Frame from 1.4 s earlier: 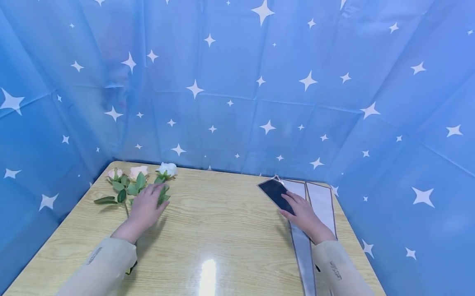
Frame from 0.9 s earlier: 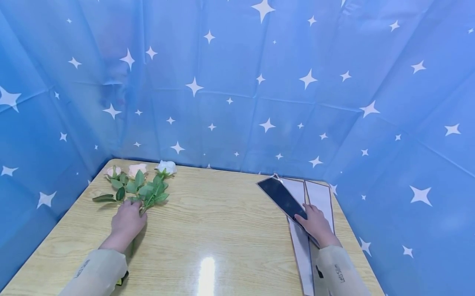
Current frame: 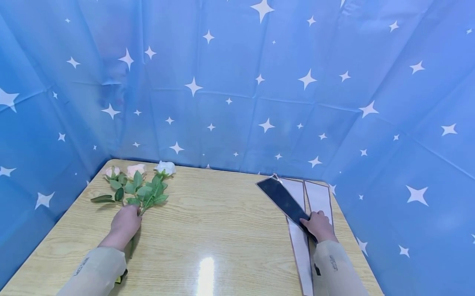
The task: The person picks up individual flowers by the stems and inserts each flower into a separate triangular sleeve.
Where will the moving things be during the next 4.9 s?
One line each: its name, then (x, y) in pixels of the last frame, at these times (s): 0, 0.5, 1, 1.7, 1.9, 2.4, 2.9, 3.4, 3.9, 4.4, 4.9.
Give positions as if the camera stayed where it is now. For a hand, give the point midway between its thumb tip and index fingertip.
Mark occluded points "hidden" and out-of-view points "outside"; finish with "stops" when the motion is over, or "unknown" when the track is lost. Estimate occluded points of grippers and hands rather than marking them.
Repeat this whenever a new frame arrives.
white rose with leafy stem: (152, 195) (152, 195) (153, 195) (155, 192) (154, 186) (164, 177) (172, 172) (175, 168) (175, 168) (176, 164) (179, 159)
black triangular flower sleeve: (292, 207) (295, 208) (296, 214) (291, 210) (289, 210) (290, 196) (278, 194) (280, 199) (275, 204) (269, 212) (264, 210)
left hand: (145, 215) (145, 215) (145, 215) (148, 211) (149, 209) (159, 204) (168, 202) (171, 199) (173, 198) (176, 196) (180, 193)
right hand: (313, 220) (314, 220) (316, 215) (304, 209) (300, 205) (292, 198) (283, 189) (286, 186) (282, 189) (276, 188) (272, 189)

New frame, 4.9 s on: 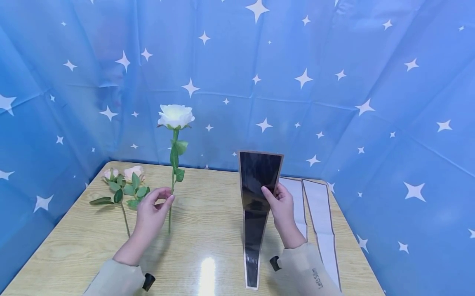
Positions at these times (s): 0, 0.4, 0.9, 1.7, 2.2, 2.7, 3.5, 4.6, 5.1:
white rose with leafy stem: (174, 159) (176, 150) (179, 141) (172, 101) (163, 89) (171, 82) (191, 72) (201, 76) (199, 82)
black triangular flower sleeve: (257, 206) (252, 208) (247, 211) (242, 221) (241, 225) (239, 223) (234, 209) (231, 205) (231, 205)
left hand: (179, 194) (182, 188) (187, 181) (192, 150) (191, 137) (204, 132) (217, 118) (223, 121) (222, 125)
right hand: (270, 188) (265, 193) (261, 193) (251, 200) (249, 201) (246, 198) (242, 182) (240, 177) (240, 177)

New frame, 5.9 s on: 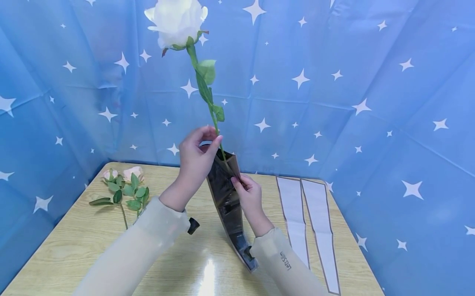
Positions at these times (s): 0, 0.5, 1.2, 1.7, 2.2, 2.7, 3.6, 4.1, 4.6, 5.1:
white rose with leafy stem: (206, 95) (210, 105) (216, 110) (210, 114) (208, 118) (214, 121) (212, 125) (215, 128) (220, 135) (224, 135)
left hand: (226, 134) (229, 143) (233, 147) (227, 135) (226, 137) (228, 142) (225, 136) (224, 140) (229, 147) (220, 140)

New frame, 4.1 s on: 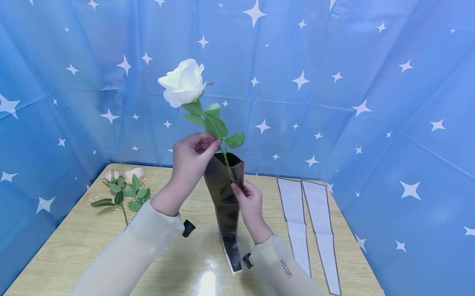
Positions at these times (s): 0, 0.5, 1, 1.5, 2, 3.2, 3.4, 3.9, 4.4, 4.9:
white rose with leafy stem: (216, 130) (221, 137) (225, 136) (218, 140) (216, 142) (216, 149) (215, 147) (217, 148) (220, 153) (223, 159)
black triangular flower sleeve: (226, 206) (226, 206) (228, 204) (227, 208) (227, 208) (226, 205) (226, 205) (225, 205) (225, 201) (226, 195)
left hand: (225, 141) (230, 148) (221, 141) (210, 123) (210, 124) (209, 129) (208, 128) (211, 130) (217, 137) (223, 147)

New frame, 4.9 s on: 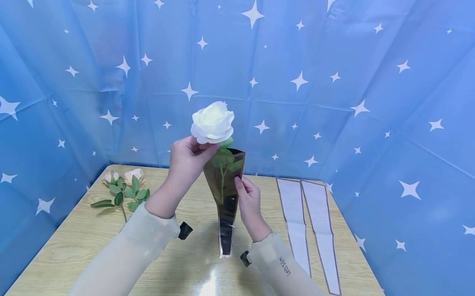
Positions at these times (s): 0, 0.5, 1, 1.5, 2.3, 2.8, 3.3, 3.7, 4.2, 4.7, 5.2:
white rose with leafy stem: (222, 160) (223, 163) (223, 165) (223, 166) (222, 170) (220, 168) (222, 167) (223, 167) (222, 169) (223, 174) (223, 178)
left hand: (221, 147) (223, 152) (227, 152) (223, 152) (225, 157) (222, 155) (221, 154) (207, 126) (229, 141) (230, 146) (231, 148)
right hand: (239, 178) (237, 177) (232, 180) stops

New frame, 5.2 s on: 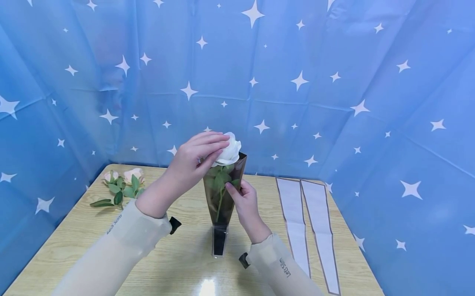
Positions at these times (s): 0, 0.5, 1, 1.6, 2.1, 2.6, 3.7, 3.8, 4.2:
white rose with leafy stem: (223, 178) (222, 180) (223, 183) (223, 186) stops
left hand: (231, 148) (230, 149) (232, 151) (233, 156) (236, 165) stops
right hand: (232, 183) (234, 181) (235, 181) (234, 181) (235, 180) (239, 176) (240, 173) stops

